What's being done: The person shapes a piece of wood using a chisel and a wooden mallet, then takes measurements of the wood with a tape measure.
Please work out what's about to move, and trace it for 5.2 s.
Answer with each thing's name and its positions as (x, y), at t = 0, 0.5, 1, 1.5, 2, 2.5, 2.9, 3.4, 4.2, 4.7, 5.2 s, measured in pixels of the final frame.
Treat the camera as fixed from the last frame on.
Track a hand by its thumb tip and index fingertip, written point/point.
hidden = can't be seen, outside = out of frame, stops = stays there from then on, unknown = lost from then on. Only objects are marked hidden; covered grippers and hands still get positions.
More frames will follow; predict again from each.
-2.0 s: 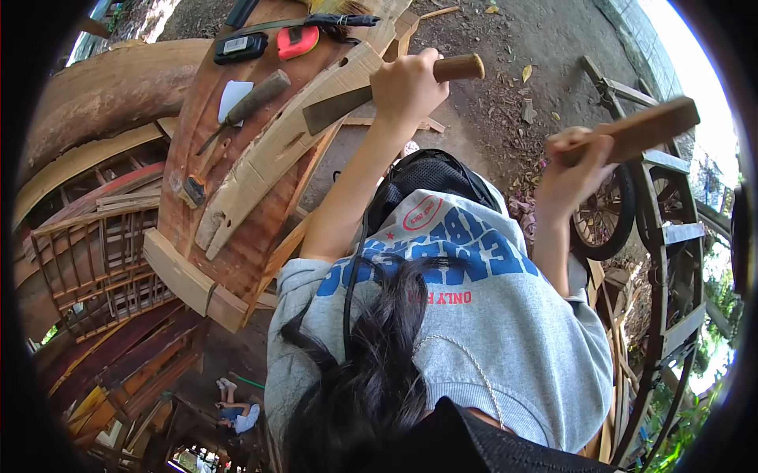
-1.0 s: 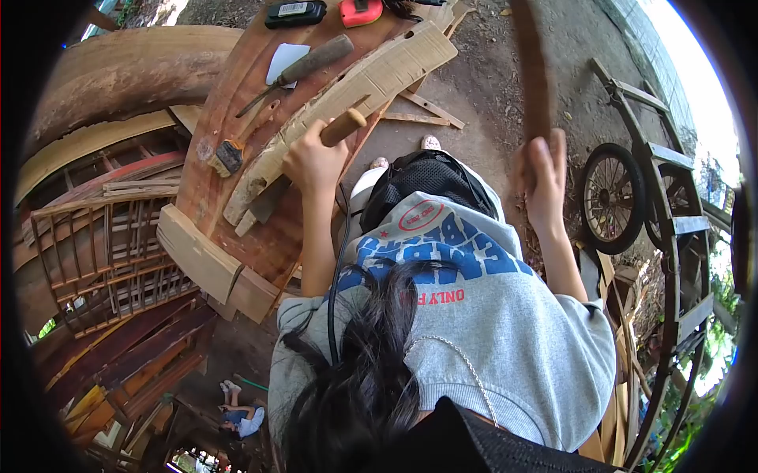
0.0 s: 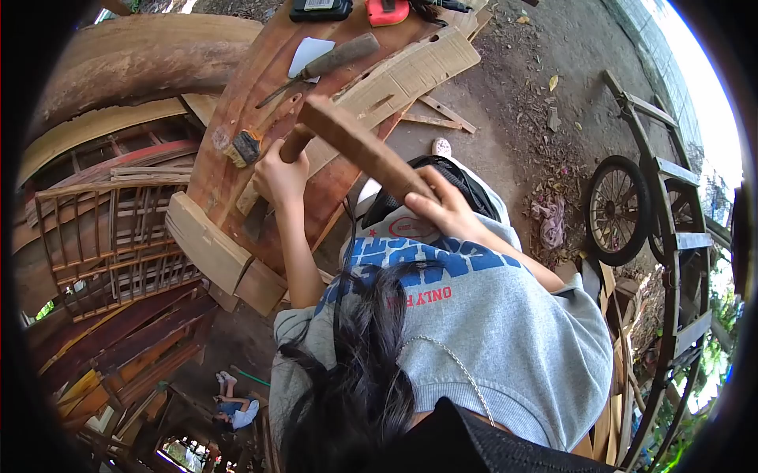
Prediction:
wide chisel with wooden handle: (277, 175) (468, 85) (413, 86) (347, 120) (315, 138) (277, 159) (266, 167) (464, 69) (374, 97) (288, 144) (273, 154)
wooden block mallet: (370, 150) (666, 118) (560, 74) (602, 96) (482, 108) (385, 140) (377, 137) (588, 90) (508, 93) (440, 105) (490, 72)
left hand: (295, 143)/(289, 154) (509, 81)/(507, 70) (458, 67)/(448, 58) (385, 91)/(375, 86) (349, 105)/(340, 107) (304, 124)/(297, 129) (288, 130)/(282, 140) (509, 63)/(509, 58) (411, 70)/(400, 66) (315, 105)/(309, 109) (296, 114)/(288, 122)
right hand: (409, 198)/(410, 181) (632, 128)/(641, 101) (563, 113)/(563, 98) (592, 103)/(584, 101) (475, 134)/(474, 122) (398, 184)/(406, 166) (395, 191)/(405, 166) (582, 122)/(582, 122) (521, 136)/(512, 135) (460, 147)/(454, 139) (463, 112)/(469, 101)

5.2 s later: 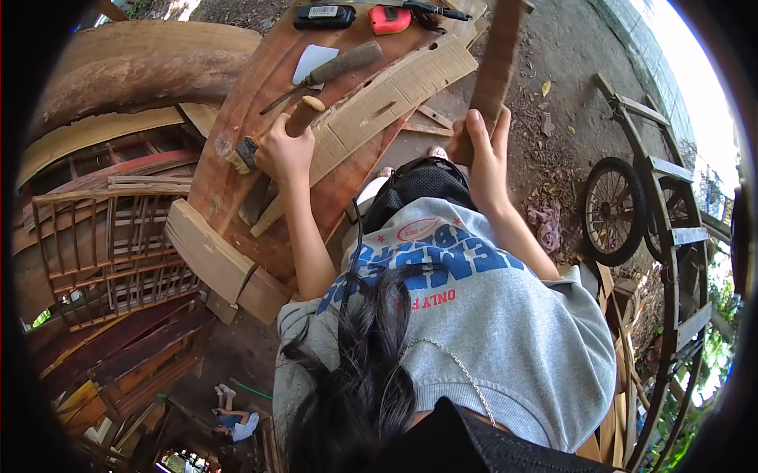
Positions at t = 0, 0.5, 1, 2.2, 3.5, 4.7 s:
wide chisel with wooden handle: (278, 160) (330, 110) (493, 66) (331, 140) (472, 84) (314, 161)
wooden block mallet: (493, 77) (509, 74) (685, 125) (556, 76) (671, 121) (528, 74)
left hand: (301, 120)/(293, 128) (352, 66)/(346, 65) (529, 56)/(526, 50) (349, 97)/(346, 109) (510, 74)/(507, 68) (331, 123)/(327, 133)
right hand: (469, 116)/(473, 106) (510, 106)/(507, 99) (675, 130)/(670, 128) (537, 103)/(527, 98) (666, 118)/(657, 116) (497, 115)/(503, 96)

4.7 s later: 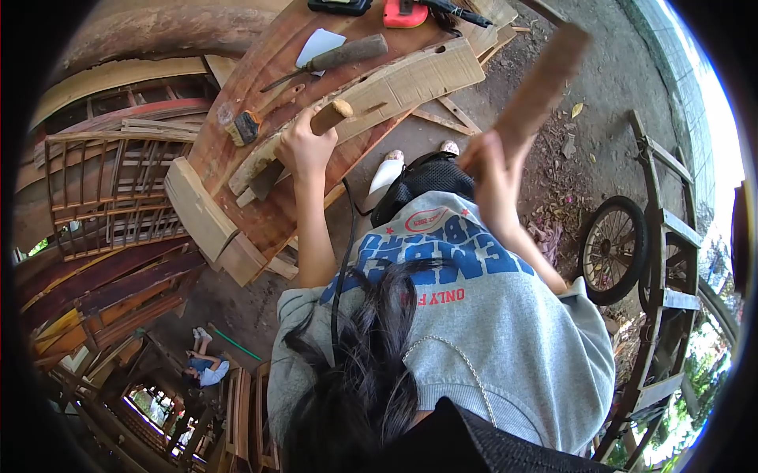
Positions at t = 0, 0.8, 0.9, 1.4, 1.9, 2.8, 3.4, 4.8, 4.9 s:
wide chisel with wooden handle: (297, 149) (299, 135) (364, 108) (477, 75) (369, 91) (273, 138) (366, 87) (371, 105) (335, 116)
wooden block mallet: (531, 101) (491, 66) (528, 81) (655, 186) (489, 97) (445, 58) (536, 83) (545, 130) (504, 104)
left hand: (320, 114)/(315, 123) (323, 96)/(319, 97) (403, 80)/(401, 76) (526, 75)/(524, 68) (410, 66)/(403, 59) (298, 97)/(293, 98) (406, 52)/(402, 46) (411, 76)/(403, 80) (371, 81)/(364, 88)
right hand: (480, 140)/(500, 118) (488, 126)/(497, 107) (521, 126)/(528, 112) (614, 170)/(630, 167) (487, 166)/(505, 143) (438, 120)/(450, 102) (525, 134)/(531, 117) (532, 174)/(536, 160) (504, 172)/(509, 161)

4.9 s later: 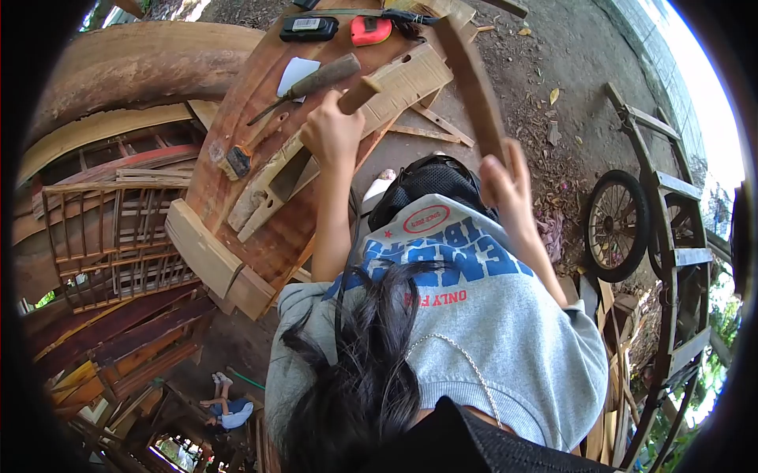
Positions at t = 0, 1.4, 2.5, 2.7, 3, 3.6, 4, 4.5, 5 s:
wide chisel with wooden handle: (321, 137) (466, 74) (425, 83) (370, 109) (332, 134) (294, 171) (272, 184) (202, 117) (229, 115)
wooden block mallet: (476, 95) (696, 162) (535, 105) (617, 123) (500, 102) (464, 130) (383, 159) (470, 150) (389, 73)
left hand: (349, 99)/(344, 106) (515, 69)/(510, 65) (463, 64)/(456, 59) (409, 83)/(402, 76) (365, 100)/(355, 98) (313, 140)/(306, 137) (287, 154)/(281, 161) (227, 86)/(204, 89) (241, 96)/(238, 81)
right hand: (488, 159)/(492, 149) (670, 178)/(675, 152) (527, 137)/(545, 111) (611, 128)/(631, 123) (490, 139)/(518, 103) (423, 176)/(462, 135) (367, 214)/(397, 162) (451, 188)/(491, 153) (406, 121)/(424, 68)

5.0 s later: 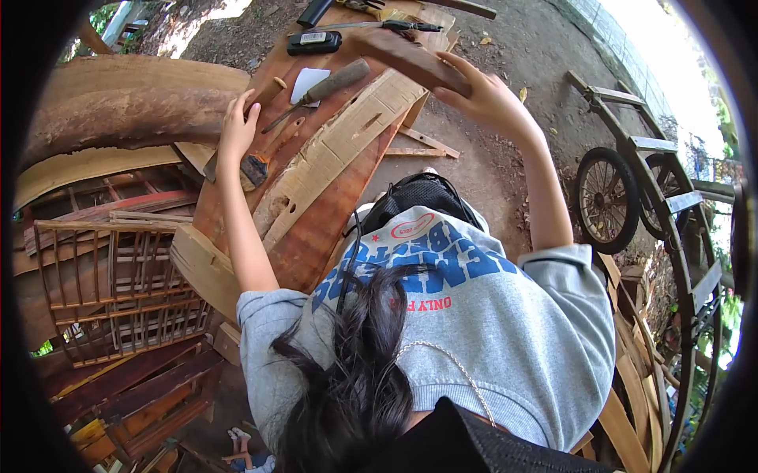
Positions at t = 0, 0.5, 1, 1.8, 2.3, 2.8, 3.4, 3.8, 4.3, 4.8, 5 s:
wooden block mallet: (411, 61) (304, 59) (305, 65) stops
red tape measure: (374, 39) (374, 39) (374, 39) (385, 32) (453, 85) (376, 139) (355, 133) (349, 135) (394, 100) (450, 56) (460, 49)
left hand: (257, 103)/(252, 90) (240, 166)/(238, 151) (306, 142)/(307, 128) (397, 44)/(366, 25) (442, 109)/(455, 66) (350, 149)/(349, 150) (253, 244)/(254, 245) (256, 247)/(257, 250) (256, 248)/(258, 255) stops
right hand: (435, 95)/(441, 54) (314, 70)/(313, 51) (437, 96)/(432, 89) (515, 148)/(511, 141) (442, 91)/(445, 74) (376, 154)/(375, 123) (360, 144)/(346, 116) (354, 143)/(337, 117) (403, 108)/(388, 80) (454, 63)/(445, 40) (463, 55)/(453, 32)

